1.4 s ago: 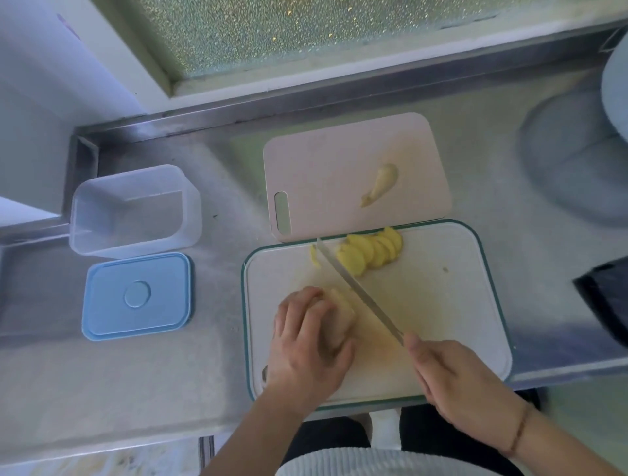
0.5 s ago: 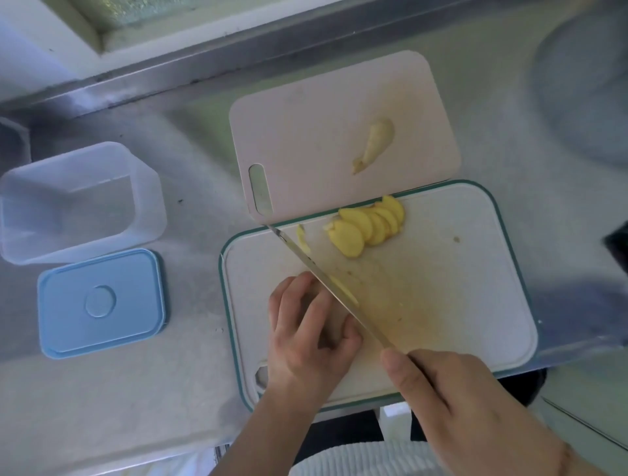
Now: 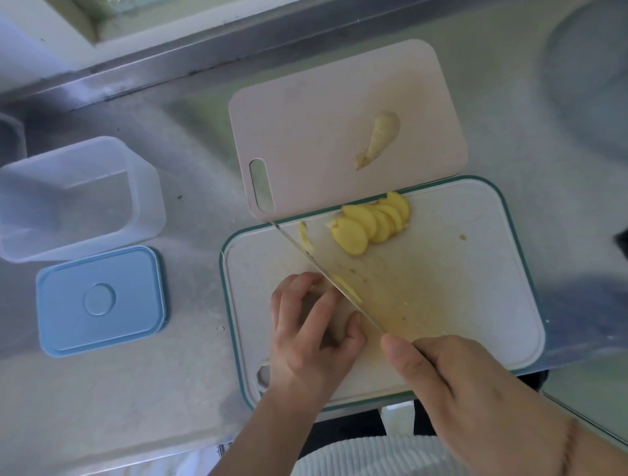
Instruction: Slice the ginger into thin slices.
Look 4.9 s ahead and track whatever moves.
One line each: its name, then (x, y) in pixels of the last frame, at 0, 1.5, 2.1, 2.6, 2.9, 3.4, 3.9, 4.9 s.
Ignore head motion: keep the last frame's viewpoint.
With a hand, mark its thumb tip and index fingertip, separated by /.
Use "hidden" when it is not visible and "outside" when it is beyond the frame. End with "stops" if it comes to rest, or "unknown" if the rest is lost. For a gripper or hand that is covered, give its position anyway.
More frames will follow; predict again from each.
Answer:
cleaver with black handle: (351, 298) (428, 279) (449, 280) (457, 270) (475, 267) (489, 268) (370, 280) (347, 300)
large knobby ginger root: (337, 314) hidden (373, 323) (373, 323) (373, 323) (373, 323) (339, 325) (338, 311)
narrow ginger scrap: (305, 236) (305, 236) (305, 236) (309, 240) (320, 225) (361, 144) (356, 147) (356, 147)
left hand: (351, 310)/(341, 291) (362, 302)/(343, 285) (359, 315)/(372, 309) (310, 258)/(305, 239) (313, 217)/(307, 219) (332, 140)/(344, 133) (354, 322)/(333, 295) (350, 308)/(344, 294)
right hand: (393, 351)/(407, 394) (481, 339)/(470, 370) (560, 362)/(473, 361) (565, 343)/(483, 346) (601, 339)/(493, 345) (555, 311)/(531, 375) (420, 315)/(448, 357) (420, 361)/(387, 362)

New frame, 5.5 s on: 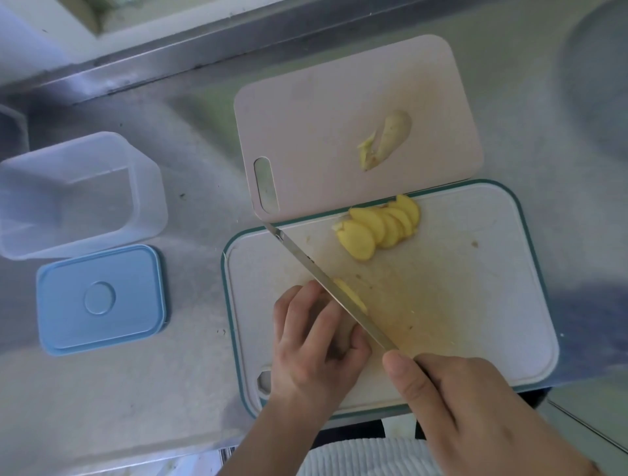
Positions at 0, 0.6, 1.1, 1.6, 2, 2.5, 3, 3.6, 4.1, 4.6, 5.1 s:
cleaver with black handle: (351, 308) (349, 304) (347, 304) (327, 284) (324, 282) (329, 285) (320, 278) (382, 288) (357, 308) (346, 292) (337, 273)
large knobby ginger root: (341, 328) (340, 323) (342, 319) (341, 330) (334, 342) (331, 342) (325, 341) (344, 332) (349, 327) (347, 311) (360, 321)
left hand: (355, 316)/(346, 298) (359, 318)/(346, 300) (359, 310)/(350, 302) (352, 308)/(354, 308) (353, 309)/(354, 304) (353, 307)/(353, 304) (356, 310)/(349, 312) (361, 320)/(340, 294) (355, 318)/(347, 298) (357, 316)/(342, 316) (358, 316)/(343, 313)
right hand: (400, 360)/(406, 401) (413, 369)/(383, 381) (397, 367)/(400, 406) (356, 327)/(388, 388) (348, 329)/(388, 380) (352, 335)/(391, 383) (339, 320)/(372, 365) (426, 339)/(451, 392) (400, 348)/(401, 406) (377, 329)/(429, 390) (379, 312)/(427, 371)

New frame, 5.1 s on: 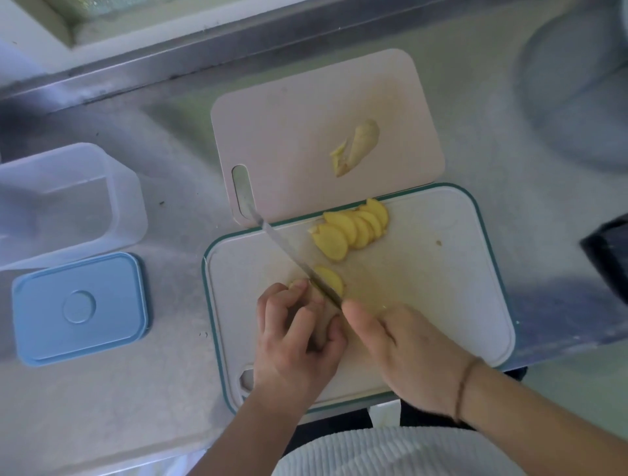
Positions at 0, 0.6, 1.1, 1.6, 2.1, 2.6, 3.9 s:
cleaver with black handle: (310, 273) (295, 262) (284, 249) (358, 182) (418, 234) (435, 223) (324, 293)
pair of thin ginger slices: (331, 280) (331, 280) (331, 280) (331, 280) (337, 282) (330, 246) (329, 245)
left hand: (334, 314)/(320, 311) (336, 314)/(318, 316) (337, 312)/(318, 310) (333, 306)/(312, 290) (341, 278)/(327, 259) (338, 270)/(336, 270) (342, 317)/(321, 290)
right hand: (348, 307)/(394, 361) (312, 295)/(350, 345) (301, 281)/(321, 327) (390, 200)/(420, 273) (458, 265)/(488, 335) (475, 258)/(493, 326) (352, 330)/(403, 368)

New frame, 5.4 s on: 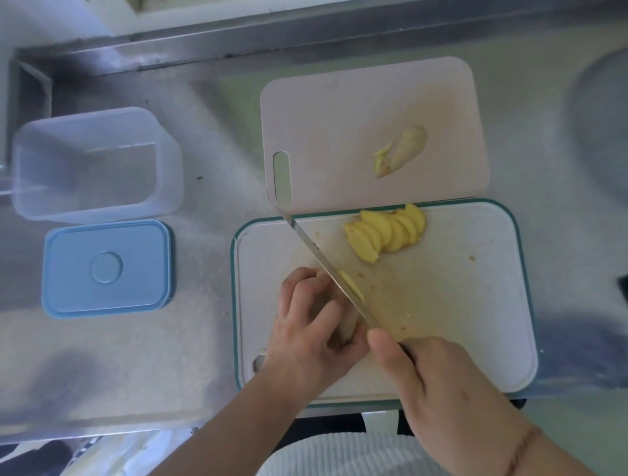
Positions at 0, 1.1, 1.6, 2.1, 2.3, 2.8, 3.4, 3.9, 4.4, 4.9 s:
cleaver with black handle: (349, 292) (338, 266) (356, 299) (348, 294) (347, 294) (340, 282) (357, 304) (337, 278) (343, 285) (359, 305)
left hand: (369, 311)/(346, 305) (367, 317)/(342, 305) (363, 324)/(343, 302) (366, 321)/(351, 296) (367, 321)/(349, 295) (368, 315)/(349, 292) (363, 319)/(342, 312) stops
right hand: (371, 336)/(407, 393) (356, 303)/(391, 355) (404, 358)/(402, 392) (393, 355)/(380, 389) (389, 356)/(389, 395) (379, 331)/(411, 395) (389, 362)/(422, 420) (368, 330)/(394, 390) (369, 330)/(395, 389) (386, 347)/(413, 411)

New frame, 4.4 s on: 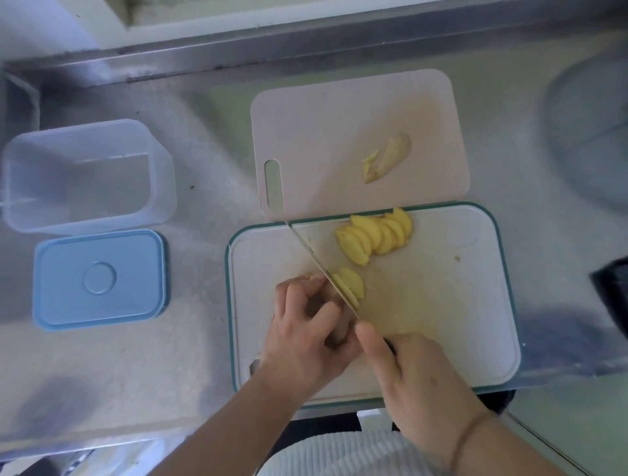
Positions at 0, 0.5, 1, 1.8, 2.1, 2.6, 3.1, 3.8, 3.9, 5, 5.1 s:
cleaver with black handle: (337, 288) (352, 306) (330, 248) (370, 241) (348, 280) (365, 287) (490, 257) (474, 251) (473, 248) (400, 289) (382, 291)
large knobby ginger root: (339, 312) (338, 311) (339, 313) (351, 331) (351, 331) (351, 331) (351, 331) hidden hidden (343, 319) (342, 320)
small stack of ginger slices: (350, 285) (350, 285) (350, 285) (350, 285) (350, 285) (350, 285) (350, 285) (367, 281) (366, 279) (363, 256) (363, 256)
oval ginger slice: hidden hidden hidden hidden (371, 264) (379, 262) (352, 242) (364, 250) stops
left hand: (362, 316)/(333, 317) (359, 318)/(334, 318) (355, 323)/(333, 308) (298, 257)/(293, 241) (345, 264)/(340, 250) (349, 253)/(333, 262) (321, 217)/(332, 223) (360, 305)/(337, 295) (351, 303)/(341, 300) (359, 326)/(328, 283) (359, 334)/(333, 284)
right hand: (362, 330)/(388, 386) (378, 346)/(406, 406) (352, 269)/(387, 328) (404, 263)/(432, 322) (348, 306)/(395, 321) (351, 306)/(410, 329) (527, 322)/(530, 341) (499, 306)/(514, 340) (499, 303)/(516, 340) (445, 311)/(481, 371) (421, 313)/(458, 364)

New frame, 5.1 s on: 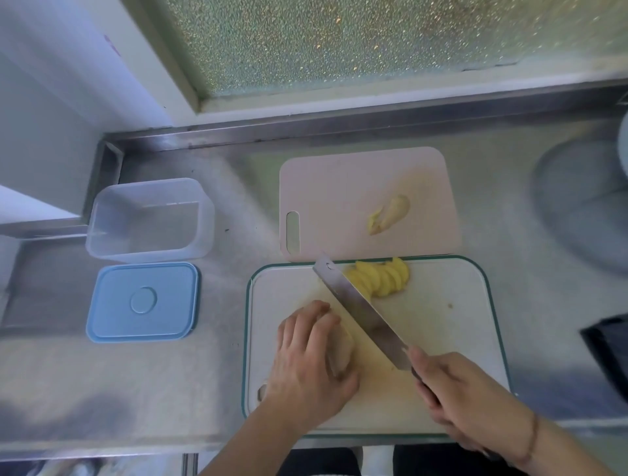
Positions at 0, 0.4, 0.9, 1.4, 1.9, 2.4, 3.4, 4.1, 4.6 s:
cleaver with black handle: (375, 326) (376, 302) (338, 326) (329, 332) (326, 325) (325, 325) (327, 322) (335, 337) (343, 343)
large knobby ginger root: (339, 346) (325, 337) (323, 333) (316, 331) (316, 330) (316, 330) (317, 325) stops
left hand: (358, 368)/(336, 319) (342, 347)/(323, 311) (332, 337)/(323, 315) (332, 341)/(326, 316) (332, 340)/(324, 319) (332, 340)/(324, 327) (335, 343)/(322, 334) (336, 341)/(318, 339) (332, 337)/(318, 334)
right hand: (406, 347)/(440, 398) (397, 320)/(422, 373) (354, 359)/(382, 405) (357, 374)/(359, 414) (352, 368)/(350, 405) (354, 372)/(353, 409) (339, 350)/(361, 406) (347, 377)/(367, 423) (354, 381)/(379, 441)

